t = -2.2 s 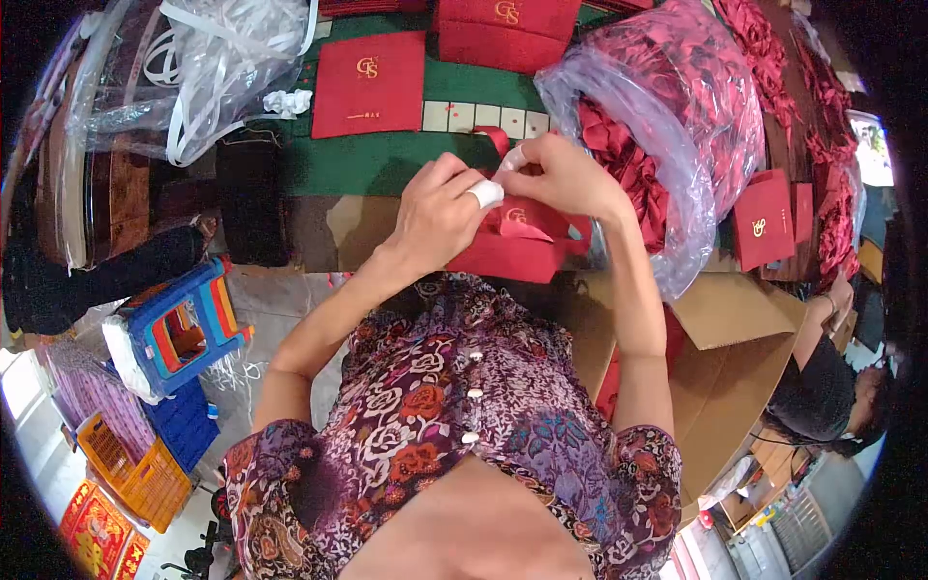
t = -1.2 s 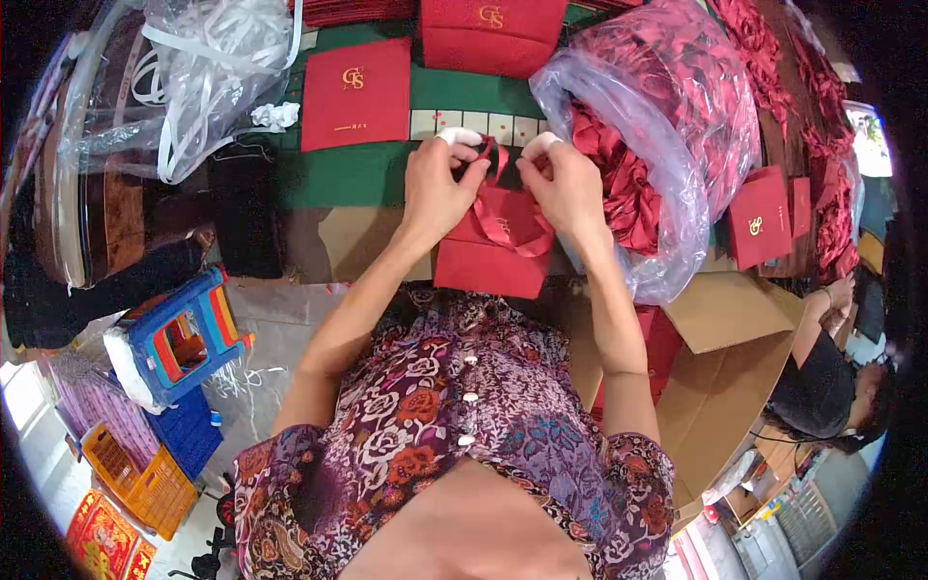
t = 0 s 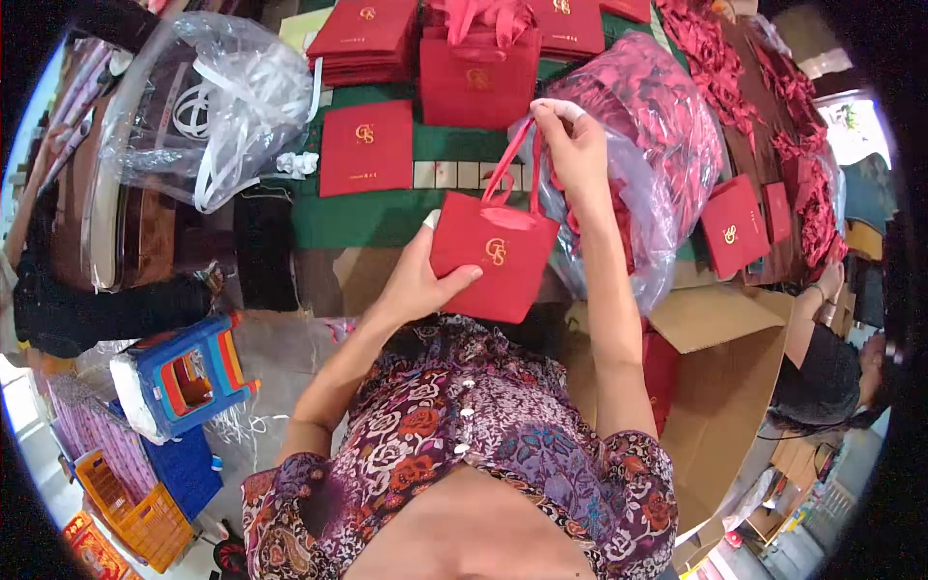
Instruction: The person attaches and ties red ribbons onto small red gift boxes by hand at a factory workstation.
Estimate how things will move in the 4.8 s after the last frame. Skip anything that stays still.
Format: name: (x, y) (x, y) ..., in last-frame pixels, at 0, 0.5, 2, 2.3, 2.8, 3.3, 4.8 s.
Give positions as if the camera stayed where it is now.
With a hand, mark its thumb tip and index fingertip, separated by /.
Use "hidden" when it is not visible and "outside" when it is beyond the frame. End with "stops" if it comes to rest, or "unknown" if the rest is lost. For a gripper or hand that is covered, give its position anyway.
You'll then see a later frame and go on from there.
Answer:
red paper gift bag with gold logo: (492, 257) (460, 88) (476, 108) stops
red paper gift bag with gold logo: (367, 146) (367, 146) (415, 260) (442, 248) stops
red satin ribbon: hidden hidden hidden hidden (497, 210) (444, 232) (448, 275)
left hand: (481, 269)/(460, 213) (439, 88)/(415, 63) (436, 245)/(412, 207) (478, 222)/(468, 182) (460, 214)/(465, 201) (400, 209)/(400, 194) (450, 221)/(445, 198)
right hand: (537, 106)/(531, 102) (538, 160)/(537, 141) (567, 201)/(578, 187) (564, 191)/(572, 180) (479, 255)/(479, 242) (507, 241)/(504, 226) (476, 216)/(479, 210)

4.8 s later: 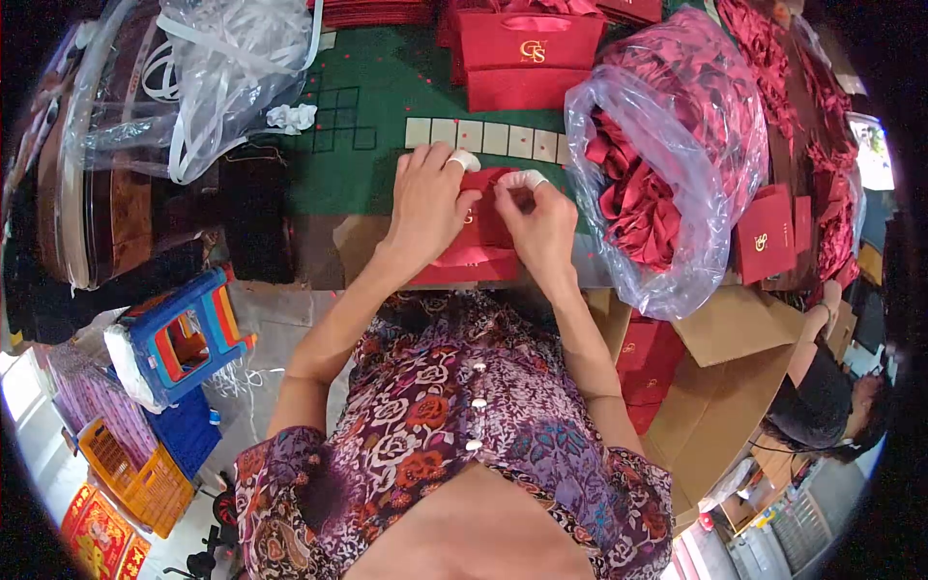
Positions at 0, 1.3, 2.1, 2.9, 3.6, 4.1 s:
red paper gift bag with gold logo: (467, 226) (473, 240) (476, 231) (472, 232) (477, 235) (487, 238)
red satin ribbon: (467, 255) (508, 252) (486, 240) (463, 263) (463, 201) (469, 214)
left hand: (472, 193)/(469, 166) (502, 215)/(506, 207) (496, 192)/(496, 172) (460, 221)/(465, 212) (439, 199)/(439, 178) (456, 206)/(460, 197)
right hand: (503, 189)/(507, 182) (518, 196)/(514, 193) (541, 144)/(540, 144) (483, 215)/(485, 201) (473, 203)/(476, 191) (473, 209)/(482, 203)

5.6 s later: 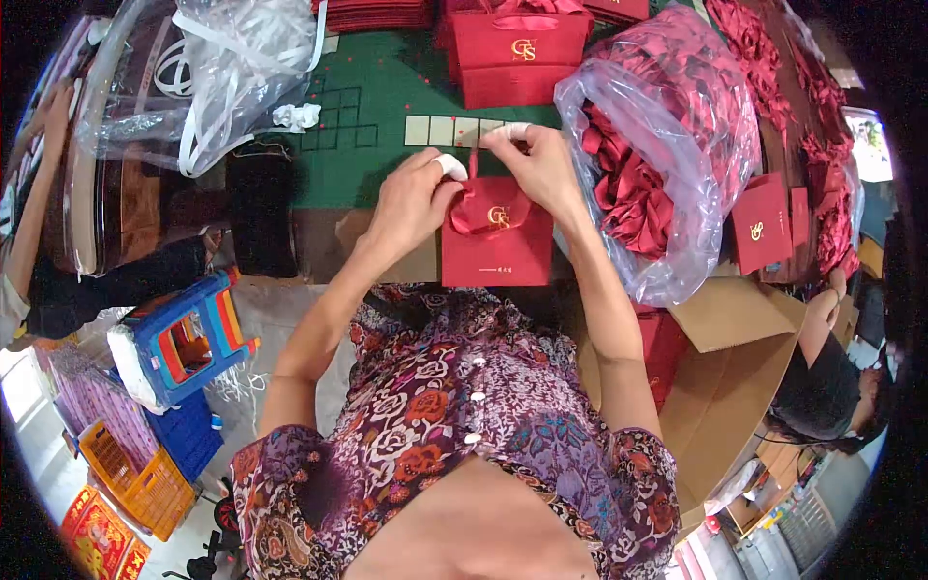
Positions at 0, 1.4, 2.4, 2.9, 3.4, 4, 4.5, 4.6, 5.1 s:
red paper gift bag with gold logo: (496, 232) (506, 193) (452, 211) (473, 209) stops
red satin ribbon: (478, 222) (513, 200) (474, 126) stops
red satin ribbon: hidden hidden hidden (558, 181) (499, 199) (506, 232) (493, 244) (489, 255) (490, 240)
left hand: (456, 187)/(456, 178) (480, 185)/(453, 124) (463, 263)/(488, 230) (489, 212)/(493, 210) (436, 170)/(451, 168) (470, 179)/(466, 167) (493, 174)/(493, 167) (488, 175)/(489, 171) (483, 176)/(476, 146)
right hand: (495, 138)/(495, 137) (552, 122)/(543, 121) (606, 198)/(614, 189) (517, 226)/(522, 212) (508, 228)/(512, 212) (551, 194)/(547, 181) (509, 195)/(504, 181) (510, 192)/(509, 176) (515, 183)/(520, 176)

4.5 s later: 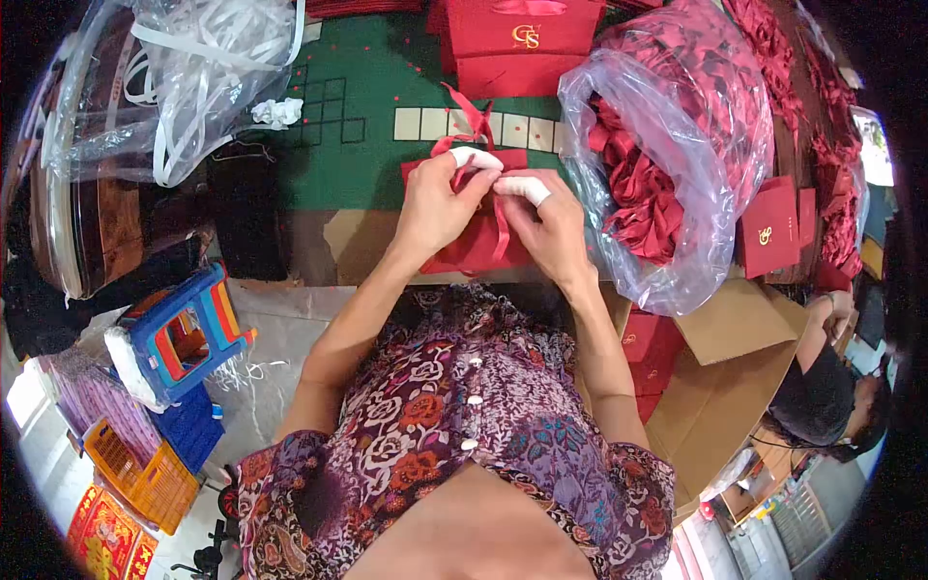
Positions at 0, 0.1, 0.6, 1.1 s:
left hand: (490, 173)/(490, 164) (485, 174)/(486, 169) (480, 175)/(472, 142) (478, 172)/(480, 158)
right hand: (508, 197)/(503, 182) (509, 194)/(508, 177) stops

